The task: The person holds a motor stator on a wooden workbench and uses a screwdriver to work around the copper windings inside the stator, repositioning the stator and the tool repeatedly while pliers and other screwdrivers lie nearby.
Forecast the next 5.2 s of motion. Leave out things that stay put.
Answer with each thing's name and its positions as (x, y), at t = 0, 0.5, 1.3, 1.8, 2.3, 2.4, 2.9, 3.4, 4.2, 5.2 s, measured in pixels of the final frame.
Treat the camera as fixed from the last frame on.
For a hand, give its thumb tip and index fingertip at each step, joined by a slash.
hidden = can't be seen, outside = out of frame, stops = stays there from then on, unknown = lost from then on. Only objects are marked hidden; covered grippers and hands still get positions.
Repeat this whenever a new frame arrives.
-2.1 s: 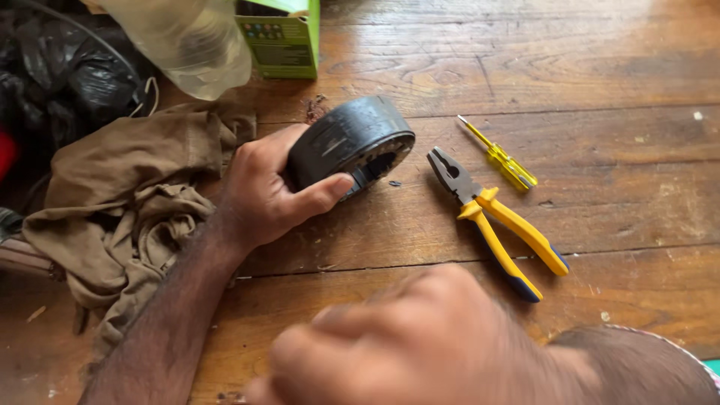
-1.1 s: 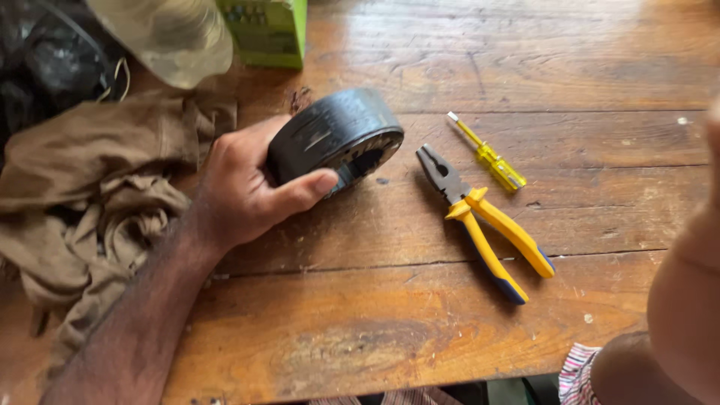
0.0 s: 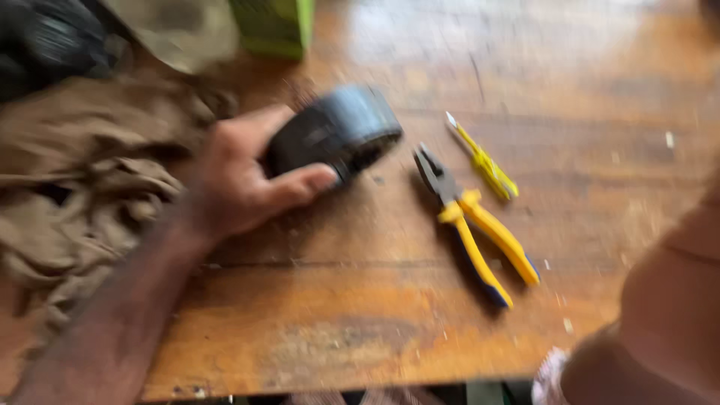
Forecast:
black cylindrical motor stator: (334, 137) (322, 139) (316, 150) (310, 143) (303, 147) (303, 146) (319, 150) (314, 151) (318, 139) (315, 141)
left hand: (322, 179)/(311, 148) (311, 181)/(300, 134) (303, 193)/(293, 150) (307, 170)/(310, 115) (307, 179)/(304, 123) (304, 176)/(302, 123) (315, 178)/(315, 128) (315, 176)/(316, 134) (322, 177)/(353, 147) (319, 180)/(341, 158)
right hand: (703, 237)/(702, 166) outside (546, 212)/(596, 145) (344, 220)/(338, 203) (367, 187)/(369, 167) (364, 189)/(365, 171) (565, 89)/(587, 32) (489, 170)/(480, 133) (398, 144)/(399, 135) (390, 148)/(391, 143)

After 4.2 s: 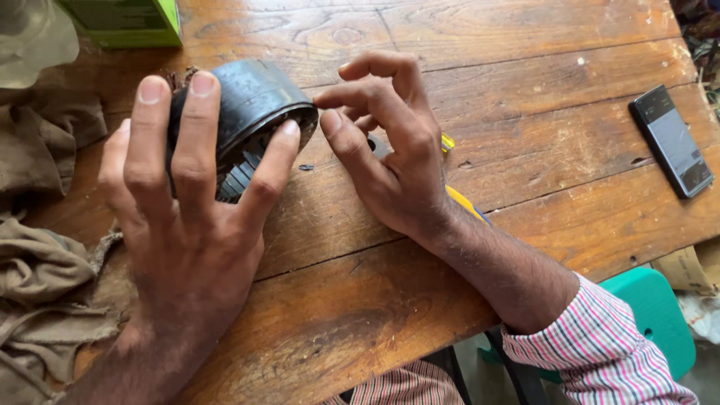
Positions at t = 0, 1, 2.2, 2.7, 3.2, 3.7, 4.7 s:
black cylindrical motor stator: (243, 127) (239, 129) (224, 125) (226, 132) (215, 140) (217, 148) (213, 138)
small yellow screwdriver: (446, 142) (446, 142) (446, 142) (446, 142) (446, 142) (392, 126) (314, 176)
left hand: (260, 168)/(284, 127) (257, 172)/(273, 142) (214, 167)/(200, 141) (215, 176)/(203, 158) (205, 180)/(172, 132) (205, 188)/(177, 146) (196, 190)/(195, 168)
right hand: (331, 113)/(329, 103) (323, 119)/(323, 113) (269, 206)/(254, 165) (243, 240)/(235, 152) (344, 159)/(363, 179) (379, 125)/(393, 125) (303, 191)/(298, 167)

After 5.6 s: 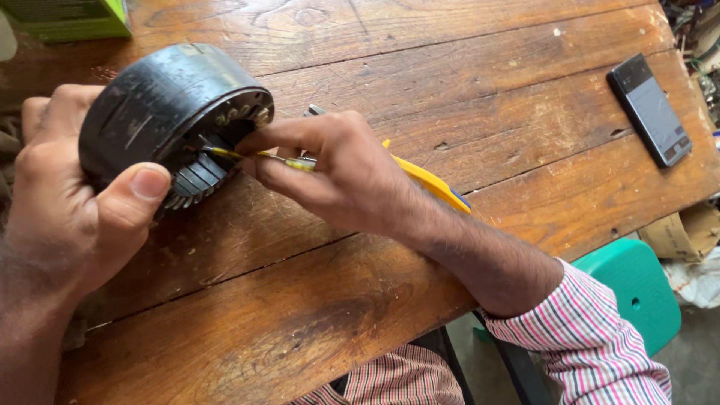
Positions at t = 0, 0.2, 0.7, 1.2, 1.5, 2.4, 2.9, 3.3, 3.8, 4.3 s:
black cylindrical motor stator: (177, 127) (178, 126) (178, 127) (183, 113) (179, 114) (177, 130) (181, 132) (176, 132) (169, 135) (167, 136)
small yellow screwdriver: (272, 160) (273, 155) (265, 161) (256, 153) (259, 153) (267, 153) (267, 165) (275, 159) (270, 155) (260, 169)
left hand: (173, 171)/(154, 131) (173, 167)/(145, 123) (173, 174)/(135, 132) (171, 160)/(146, 122) (155, 167)/(150, 136) (161, 177)/(167, 131) (163, 180)/(187, 135) (169, 180)/(182, 136) (143, 192)/(185, 142) (160, 195)/(187, 143)
right hand: (257, 169)/(239, 148) (254, 165)/(234, 144) (243, 168)/(236, 155) (242, 161)/(226, 145) (298, 313)/(275, 310) (257, 157)/(249, 137) (250, 171)/(245, 155) (249, 165)/(240, 152) (249, 160)/(242, 146) (244, 172)/(246, 160)

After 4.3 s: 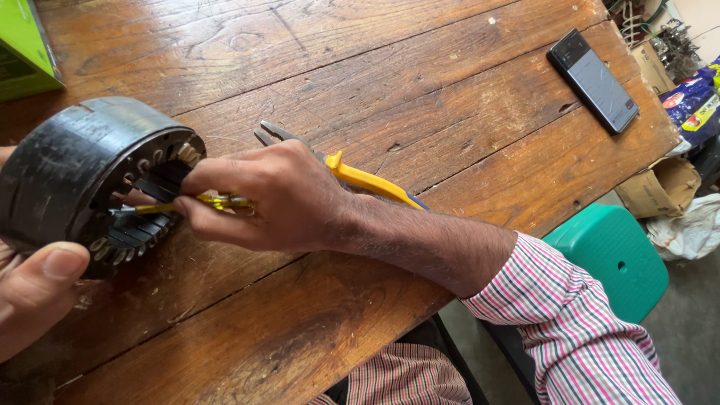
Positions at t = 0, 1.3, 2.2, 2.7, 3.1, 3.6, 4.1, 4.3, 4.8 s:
black cylindrical motor stator: (100, 185) (114, 155) (117, 153) (110, 154) (100, 155) (109, 151) (118, 123) (108, 125) (111, 128)
small yellow screwdriver: (193, 205) (212, 177) (204, 181) (181, 184) (190, 193) (240, 173) (236, 186) (229, 191) (229, 188)
left hand: (97, 245)/(127, 187) (86, 223)/(108, 186) (106, 219)/(118, 198) (97, 220)/(111, 187) (84, 224)/(91, 166) (102, 204)/(63, 153) (196, 194)/(112, 123) (194, 181)/(111, 108) (172, 169)/(108, 112)
right hand: (188, 208)/(190, 195) (190, 184)/(186, 165) (191, 186)/(185, 181) (195, 173)/(165, 167) (168, 185)/(134, 174) (205, 178)/(213, 158) (236, 194)/(215, 173) (236, 200)/(198, 180) (231, 209)/(197, 179)

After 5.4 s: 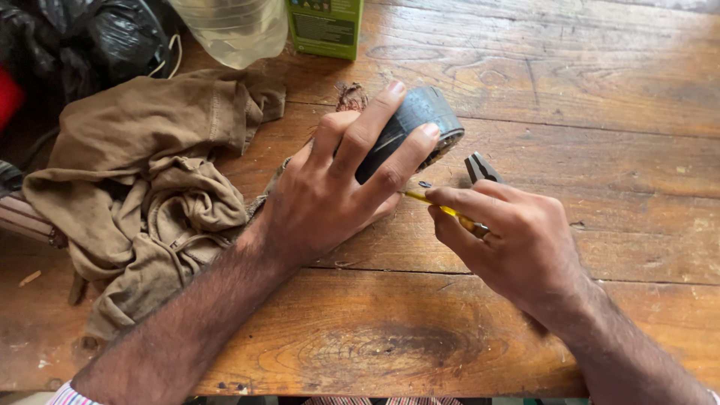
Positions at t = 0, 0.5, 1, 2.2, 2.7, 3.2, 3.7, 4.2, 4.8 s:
small yellow screwdriver: (447, 210) (448, 209) (431, 200) (438, 219) (440, 225) (445, 218) (452, 210) (446, 212) (435, 204)
left hand: (396, 176)/(424, 137) (393, 176)/(422, 139) (390, 182)/(420, 134) (412, 172)/(387, 96) (426, 165)/(405, 81) (415, 168)/(386, 94) (409, 171)/(392, 94) (406, 173)/(396, 97) (411, 167)/(402, 94)
right hand: (435, 220)/(430, 192) (432, 216)/(427, 191) (429, 210)/(427, 196) (436, 245)/(417, 202) (444, 255)/(423, 198) (428, 216)/(412, 189) (435, 213)/(420, 188) (433, 217)/(419, 193) (442, 201)/(417, 187)

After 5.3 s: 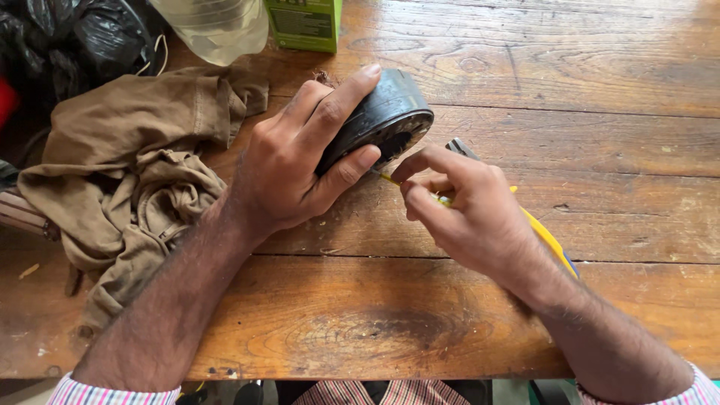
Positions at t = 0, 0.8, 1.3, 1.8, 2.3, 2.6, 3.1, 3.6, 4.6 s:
black cylindrical motor stator: (374, 123) (378, 124) (371, 118) (356, 127) (354, 130) (350, 133) (339, 122) (326, 129) (316, 131)
small yellow screwdriver: (420, 191) (396, 190) (410, 200) (434, 197) (420, 197) (422, 197) (428, 199) (428, 202) (425, 205)
left hand: (377, 151)/(361, 77) (384, 146)/(364, 72) (384, 145)/(386, 139) (358, 154)/(346, 150) (346, 162)/(346, 149) (345, 181)/(351, 151) (317, 194)/(346, 164) (304, 191)/(357, 152) (289, 193)/(321, 171)
right hand: (410, 188)/(400, 173) (390, 202)/(386, 190) (406, 220)/(399, 197) (410, 201)/(409, 185) (400, 200)/(397, 182) (400, 199)/(400, 181) (405, 196)/(405, 182) stops

